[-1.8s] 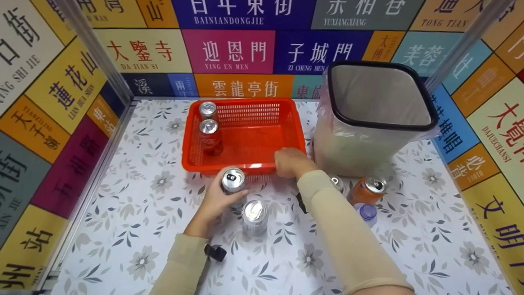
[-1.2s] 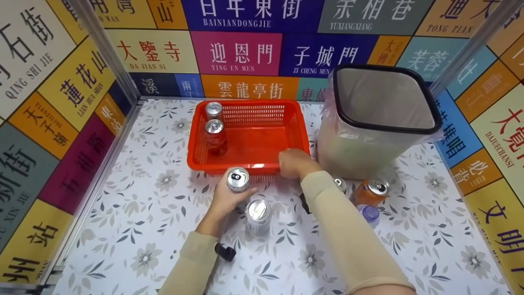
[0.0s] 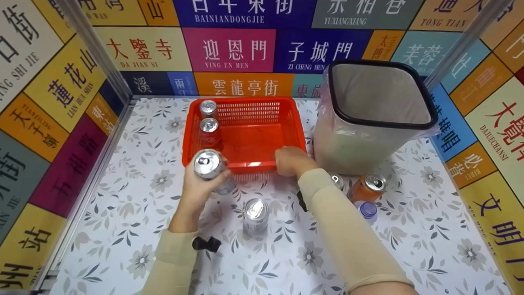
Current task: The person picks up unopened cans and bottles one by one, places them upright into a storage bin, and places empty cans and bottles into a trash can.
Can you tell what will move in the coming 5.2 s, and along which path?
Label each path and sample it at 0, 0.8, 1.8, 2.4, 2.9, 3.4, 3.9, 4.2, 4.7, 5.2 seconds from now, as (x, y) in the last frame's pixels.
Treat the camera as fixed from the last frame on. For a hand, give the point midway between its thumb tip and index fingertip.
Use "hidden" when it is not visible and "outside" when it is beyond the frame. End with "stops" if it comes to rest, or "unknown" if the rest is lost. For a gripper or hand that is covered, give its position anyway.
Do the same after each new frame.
silver soda can: (213, 170) (196, 138) (202, 138) (202, 140) (207, 142) stops
left hand: (231, 160) (209, 123) (214, 125) (215, 128) (217, 132) (217, 131) (217, 131) (217, 129) (213, 131) (218, 139)

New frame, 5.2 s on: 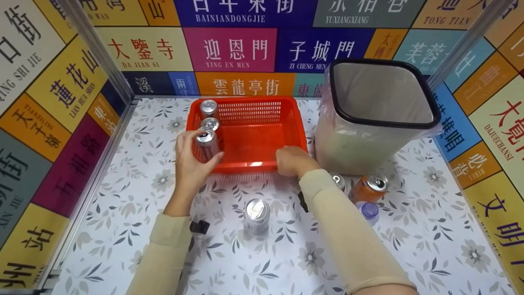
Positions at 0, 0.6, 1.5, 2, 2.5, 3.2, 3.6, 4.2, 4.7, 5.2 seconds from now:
silver soda can: (257, 217) (257, 217) (257, 217) (256, 215) (257, 215) (257, 215) (256, 214) (249, 201) (237, 175) (221, 148)
left hand: (219, 139) (240, 157) (266, 198) (273, 207) (273, 209) (272, 210) (272, 209) (266, 195) (254, 168) (237, 135)

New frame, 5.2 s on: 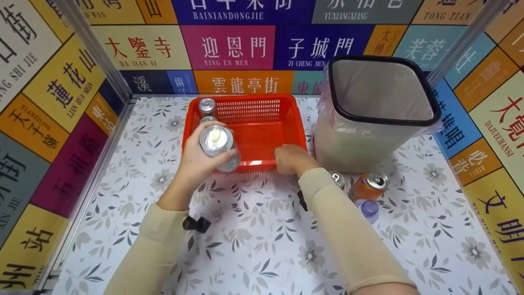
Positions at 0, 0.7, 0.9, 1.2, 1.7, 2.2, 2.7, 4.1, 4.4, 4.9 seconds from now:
silver soda can: (219, 147) (222, 116) (224, 113) (226, 109) (230, 104) (234, 109) (236, 110) hidden hidden hidden
left hand: (236, 134) (234, 100) (235, 97) (237, 93) (239, 90) (241, 97) (241, 100) (243, 101) (247, 102) (259, 100)

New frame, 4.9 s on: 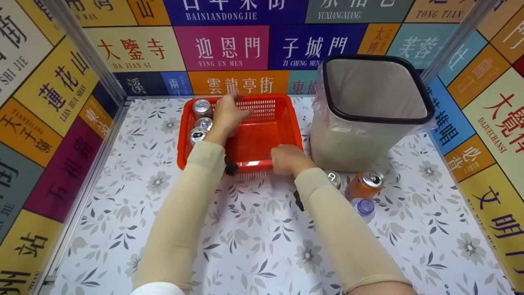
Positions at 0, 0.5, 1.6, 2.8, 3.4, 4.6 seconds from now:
red Coca-Cola can: (333, 179) (333, 179) (333, 179) (333, 179) (333, 179) (326, 187)
left hand: (254, 100) (258, 114) (247, 146) (250, 146) (257, 149) (328, 179)
right hand: (282, 162) (279, 162) (280, 162) (268, 132) (380, 102) (385, 134)

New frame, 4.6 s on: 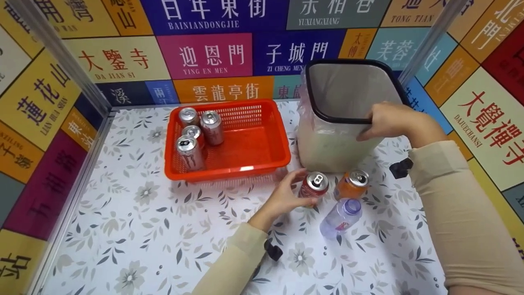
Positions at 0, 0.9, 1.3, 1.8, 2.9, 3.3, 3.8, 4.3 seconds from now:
red Coca-Cola can: (313, 188) (310, 191) (307, 188) (294, 176) (307, 129) (322, 77) (348, 64) (354, 73)
left hand: (315, 180) (321, 187) (318, 184) (306, 170) (319, 119) (331, 66) (358, 55) (364, 68)

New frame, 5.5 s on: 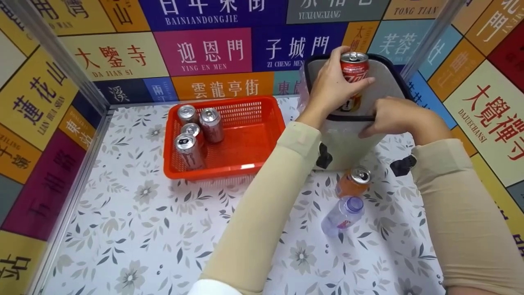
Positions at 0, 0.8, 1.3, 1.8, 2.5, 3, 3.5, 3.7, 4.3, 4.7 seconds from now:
left hand: (365, 60) (366, 61) (368, 61) (369, 59) (363, 69) (353, 99) (343, 145) (337, 158) (340, 203) (349, 213)

